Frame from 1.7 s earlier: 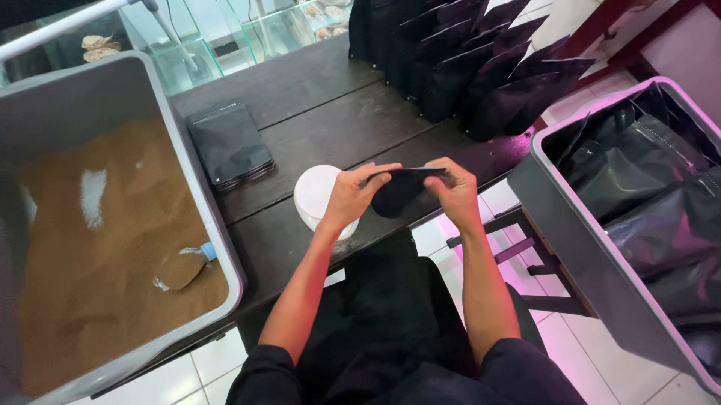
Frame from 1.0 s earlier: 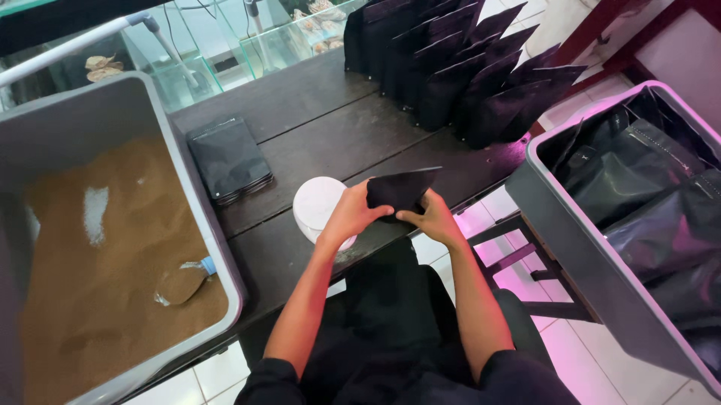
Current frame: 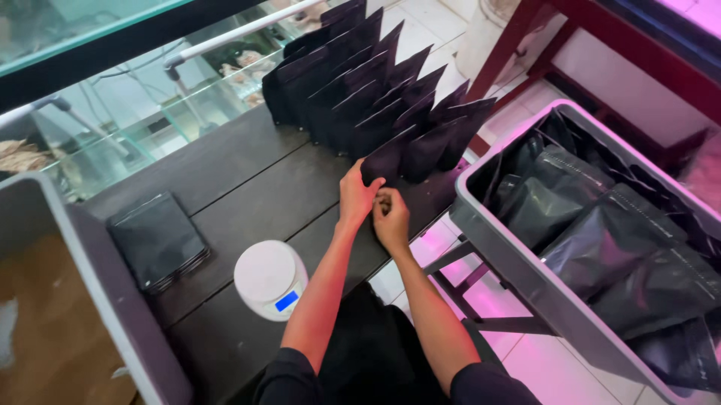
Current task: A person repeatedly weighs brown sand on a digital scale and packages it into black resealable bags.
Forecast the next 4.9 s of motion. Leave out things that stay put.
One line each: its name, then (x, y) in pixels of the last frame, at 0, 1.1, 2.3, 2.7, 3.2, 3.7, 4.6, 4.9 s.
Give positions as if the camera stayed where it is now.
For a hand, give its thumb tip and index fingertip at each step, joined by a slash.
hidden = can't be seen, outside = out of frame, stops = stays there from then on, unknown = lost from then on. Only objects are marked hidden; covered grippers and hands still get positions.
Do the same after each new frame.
filled black resealable pouch: (386, 159) (320, 200) stops
black pouch with silver lining: (158, 240) (158, 240) (157, 237) (215, 231) (165, 278) (181, 279) (172, 273) (186, 273)
left hand: (383, 177)/(373, 157) (244, 236)/(230, 224) (204, 316)/(193, 305) (193, 297)/(187, 285) (191, 308)/(175, 294) (195, 318)/(165, 303) (204, 310)/(184, 303) (202, 310)/(182, 304)
right hand: (375, 200)/(377, 191) (256, 223)/(250, 207) (154, 220)/(154, 221) (216, 201)/(206, 199) (184, 347)/(169, 311) (197, 341)/(164, 315) (216, 303)/(204, 299) (221, 297)/(213, 300)

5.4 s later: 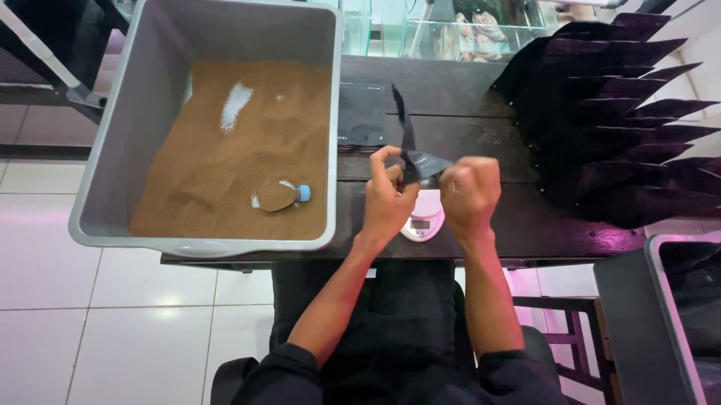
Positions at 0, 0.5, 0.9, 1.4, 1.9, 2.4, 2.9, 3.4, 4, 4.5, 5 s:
black pouch with silver lining: (412, 146) (436, 138) (432, 158) (433, 171) (439, 167) (457, 172) (347, 166) (214, 155) (174, 164) (209, 163) (174, 167)
plastic bottle scoop with blue cap: (281, 196) (281, 196) (281, 196) (281, 196) (281, 196) (281, 196) (281, 196) (281, 196) (266, 212) (242, 103) (210, 88)
left hand: (411, 184)/(398, 155) (435, 189)/(452, 160) (386, 148)/(363, 117) (389, 142)/(377, 122) (387, 147)/(381, 150) (388, 182)/(384, 171) (403, 187)/(387, 142) (260, 162)/(164, 123) (212, 172)/(125, 141) (242, 184)/(172, 137) (208, 172)/(131, 147)
right hand: (458, 165)/(448, 177) (443, 212)/(438, 189) (466, 211)/(454, 178) (461, 229)/(452, 188) (462, 198)/(452, 179) (512, 193)/(491, 179) (385, 194)/(391, 179) (302, 157)/(291, 140) (287, 216)/(281, 201) (271, 107)/(252, 81) (242, 95)/(209, 73)

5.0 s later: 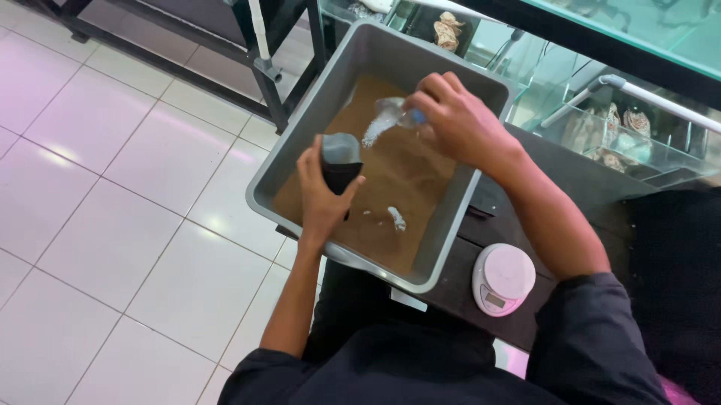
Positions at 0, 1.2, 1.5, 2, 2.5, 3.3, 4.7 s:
black pouch with silver lining: (340, 164) (327, 152) (325, 154) (328, 153) (330, 153) (331, 148) (355, 159)
plastic bottle scoop with blue cap: (399, 113) (416, 89) (364, 105) (373, 87) (359, 190) (371, 196) (422, 123)
left hand: (362, 178)/(318, 136) (353, 164)/(299, 125) (351, 164)/(298, 126) (354, 163)/(303, 126) (356, 164)/(306, 125) (355, 159)/(307, 120) (370, 182)/(343, 129)
right hand: (421, 127)/(406, 102) (418, 101)/(422, 79) (373, 139)/(353, 110) (389, 97)/(378, 81) (365, 198)/(365, 193) (388, 214)/(378, 201) (427, 133)/(427, 125)

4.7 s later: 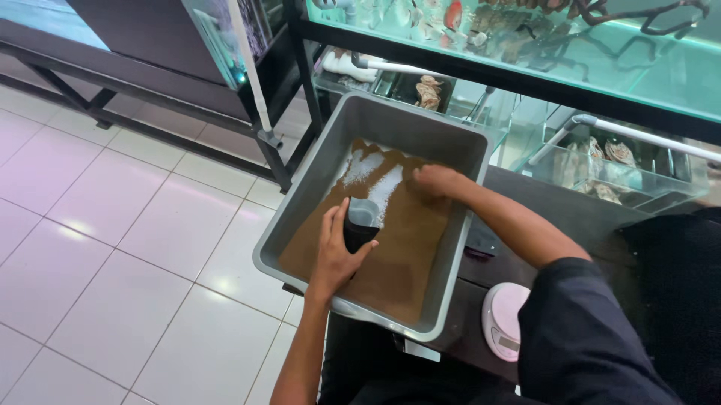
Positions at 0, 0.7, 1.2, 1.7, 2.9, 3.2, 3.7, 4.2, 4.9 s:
plastic bottle scoop with blue cap: (419, 182) (419, 168) (399, 232) (433, 180) (410, 230) (403, 239) (392, 274) (417, 195) (397, 227)
right hand: (425, 191)/(424, 183) (421, 173)/(420, 161) (419, 249)/(406, 240) (434, 191)/(436, 187) (428, 243)/(418, 234) (422, 254)/(418, 243) (394, 289)/(393, 272) (417, 191)/(421, 190) (402, 241)/(402, 222)

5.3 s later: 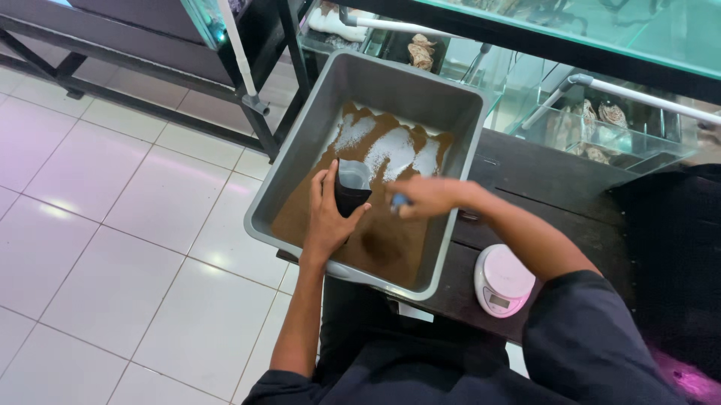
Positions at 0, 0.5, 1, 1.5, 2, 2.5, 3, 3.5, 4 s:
plastic bottle scoop with blue cap: (386, 206) (388, 153) (399, 167) (394, 208) (386, 162) (395, 199) (400, 191) (372, 169) (383, 227)
right hand: (401, 212)/(391, 205) (406, 154)/(396, 139) (406, 174)/(399, 155) (409, 221)/(401, 212) (405, 162)/(395, 143) (403, 213)/(393, 194) (416, 196)/(406, 187) (389, 171)/(382, 150) (387, 243)/(388, 235)

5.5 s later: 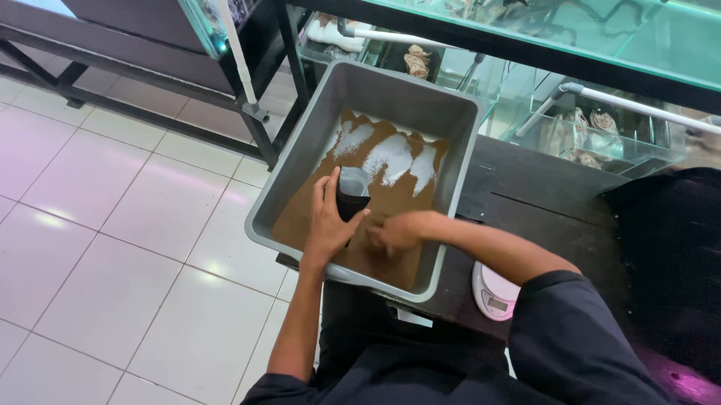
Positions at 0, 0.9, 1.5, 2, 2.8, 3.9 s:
plastic bottle scoop with blue cap: (379, 236) (370, 174) (382, 245) (403, 188) (395, 172) (369, 172)
right hand: (387, 249)/(388, 246) (389, 174)/(377, 157) (393, 260)/(387, 252) (424, 192)/(406, 178) (404, 181)/(396, 162) (388, 169)/(380, 150)

